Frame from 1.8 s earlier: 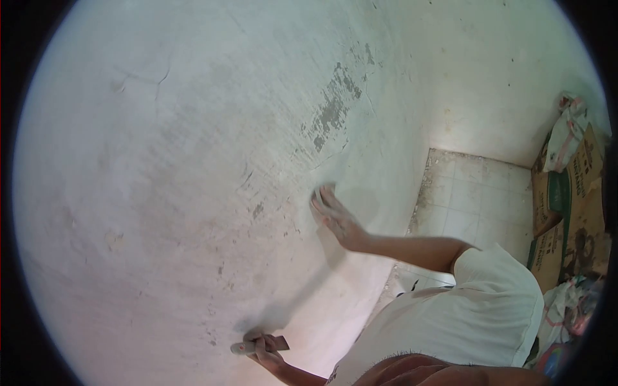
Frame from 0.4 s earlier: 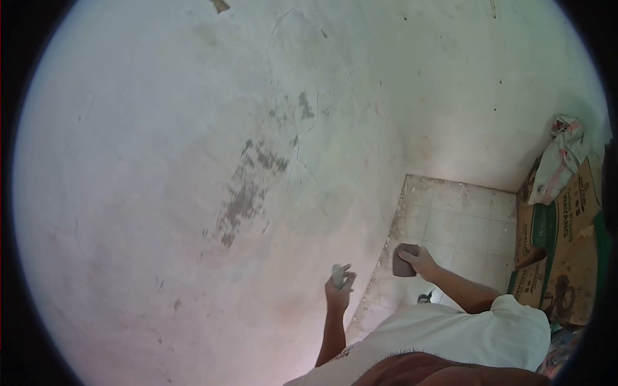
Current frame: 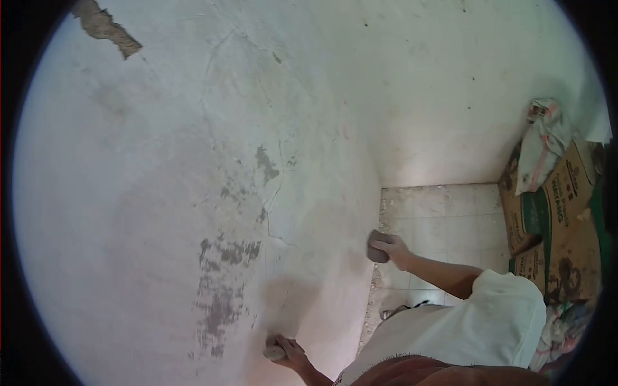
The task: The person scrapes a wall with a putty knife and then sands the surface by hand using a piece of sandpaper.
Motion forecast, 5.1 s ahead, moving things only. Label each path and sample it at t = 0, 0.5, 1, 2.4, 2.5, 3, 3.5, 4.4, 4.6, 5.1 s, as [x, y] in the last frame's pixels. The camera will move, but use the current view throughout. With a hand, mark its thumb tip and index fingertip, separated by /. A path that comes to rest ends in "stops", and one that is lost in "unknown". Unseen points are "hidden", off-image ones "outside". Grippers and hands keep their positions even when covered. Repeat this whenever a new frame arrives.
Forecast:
putty knife: [276, 351] hidden hidden [326, 336] [338, 348] [367, 376] [368, 355] [337, 325] [336, 329] [324, 353]
piece of sandpaper: [379, 247] [309, 165] hidden [225, 252] [174, 232] [344, 320] [352, 366] outside outside outside
right hand: [375, 244]/[373, 243] [306, 171]/[309, 152] unknown

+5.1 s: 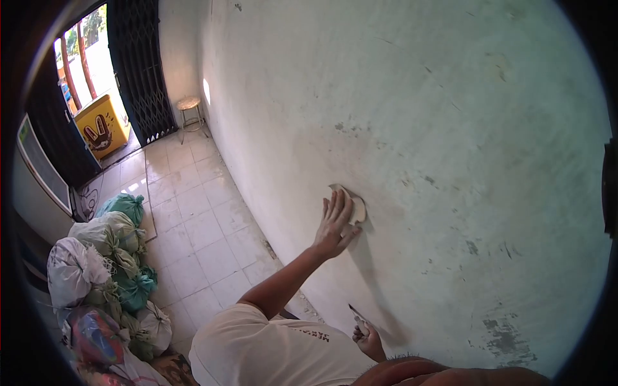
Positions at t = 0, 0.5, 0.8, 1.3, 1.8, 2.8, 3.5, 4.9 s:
putty knife: [359, 320] [339, 321] [339, 324] [336, 327] [327, 323] [390, 334] [363, 243] [347, 235]
piece of sandpaper: [351, 205] [282, 123] [364, 194] [285, 90] [465, 166] [490, 154] [269, 66] [281, 72]
left hand: [358, 227]/[347, 195] [301, 133]/[284, 123] [370, 228]/[362, 184] [310, 103]/[288, 92] [453, 228]/[466, 157] [449, 211]/[488, 148] [288, 87]/[269, 63] [290, 97]/[279, 67]
right hand: [367, 323]/[359, 324] [343, 324]/[338, 323] [343, 324]/[339, 324] [336, 324]/[334, 323] [329, 326]/[331, 325] [384, 321]/[381, 328] [383, 229]/[381, 236] [383, 223]/[373, 234]

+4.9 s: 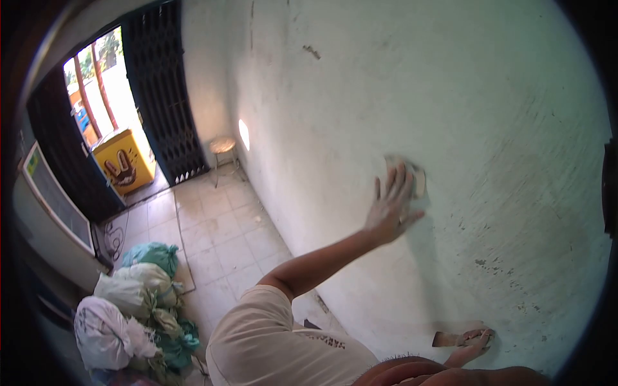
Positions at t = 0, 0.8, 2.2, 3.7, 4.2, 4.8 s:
putty knife: [460, 339] [426, 352] [345, 248] [338, 269] [367, 315] [380, 367]
piece of sandpaper: [408, 178] [366, 238] [298, 133] [314, 162] [370, 220] [482, 171]
left hand: [419, 212]/[405, 171] [381, 249]/[365, 234] [318, 139]/[297, 128] [331, 174]/[315, 159] [385, 243]/[374, 218] [487, 210]/[492, 177]
right hand: [490, 329]/[480, 336] [444, 336]/[441, 340] [336, 248]/[340, 250] [338, 267]/[342, 266] [367, 313]/[368, 311] [387, 365]/[386, 363]

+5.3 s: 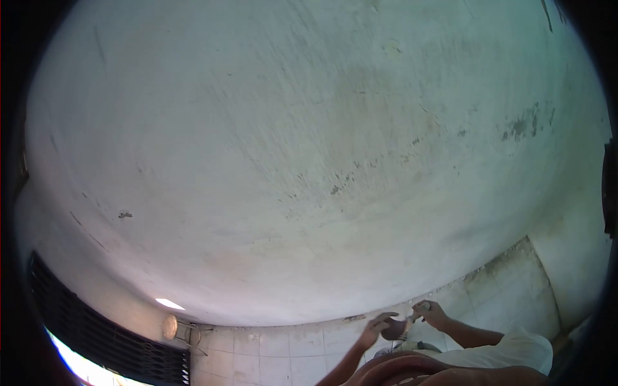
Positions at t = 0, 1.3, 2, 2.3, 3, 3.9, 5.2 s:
putty knife: [413, 317] [530, 263] [522, 218] [530, 203] [554, 146] [549, 146] [549, 151]
piece of sandpaper: [393, 329] [528, 280] [544, 234] [570, 192] [583, 145] [581, 105] [570, 124]
left hand: [387, 322]/[394, 316] [529, 273]/[531, 271] [522, 221]/[526, 215] [532, 202]/[530, 189] [557, 137]/[551, 152] [550, 140]/[546, 147] [556, 158]/[551, 151]
right hand: [415, 307]/[413, 309] [533, 275]/[531, 266] [544, 236]/[542, 232] [569, 194]/[569, 189] [581, 145]/[582, 142] [580, 107]/[581, 102] [568, 125]/[571, 119]

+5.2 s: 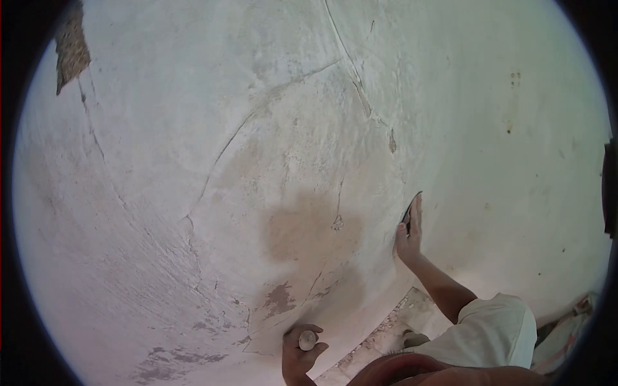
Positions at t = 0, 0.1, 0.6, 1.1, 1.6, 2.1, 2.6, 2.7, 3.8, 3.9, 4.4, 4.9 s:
putty knife: [307, 340] [303, 341] [325, 322] [419, 248] [438, 229] [483, 207] [494, 198] [495, 197] [510, 176] [511, 183] [538, 197] [541, 195]
piece of sandpaper: [410, 212] [419, 192] [450, 101] [458, 79] [556, 111] [566, 92] [596, 153] [604, 141] [597, 176] [605, 160] hidden [605, 174]
left hand: [331, 346]/[319, 332] [326, 342]/[317, 332] [340, 310]/[338, 322] [430, 247]/[425, 254] [452, 235]/[447, 236] [491, 213]/[489, 216] [503, 206]/[500, 204] [504, 204]/[501, 202] [519, 182]/[516, 184] [521, 190]/[518, 192] [545, 198]/[543, 202] [545, 198]/[543, 197]
right hand: [403, 221]/[418, 197] [412, 202]/[424, 178] [442, 109]/[452, 88] [452, 89]/[458, 71] [551, 127]/[554, 117] [561, 103]/[564, 88] [591, 161]/[597, 150] unknown

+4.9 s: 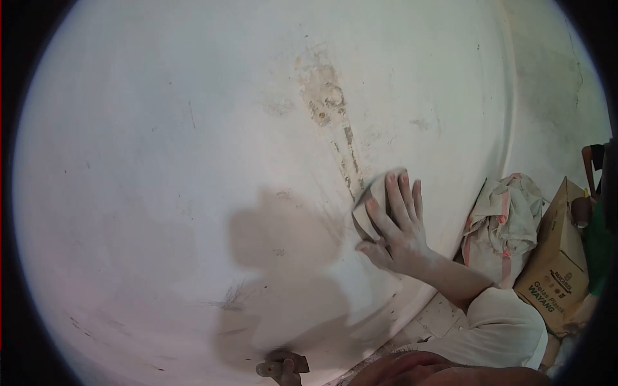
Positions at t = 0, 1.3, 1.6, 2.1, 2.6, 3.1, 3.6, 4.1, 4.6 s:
putty knife: [281, 367] [278, 376] [279, 374] [279, 373] [275, 370] [374, 323] [368, 301] [373, 299] [387, 292]
piece of sandpaper: [375, 204] [329, 210] [323, 210] [416, 125] [401, 158] [483, 106] [488, 88] [490, 89] [488, 186]
left hand: [292, 358]/[288, 358] [297, 367]/[294, 364] [301, 365]/[299, 362] [301, 371]/[300, 369] [307, 368]/[306, 367] [388, 317]/[386, 315] [386, 290]/[382, 289] [388, 286]/[380, 288] [401, 284]/[395, 286]
right hand: [355, 239]/[361, 188] [349, 208]/[356, 160] [345, 213]/[348, 168] [401, 143]/[425, 104] [393, 178]/[390, 146] [481, 113]/[480, 99] [488, 98]/[485, 88] [489, 99]/[487, 89] [491, 191]/[487, 181]

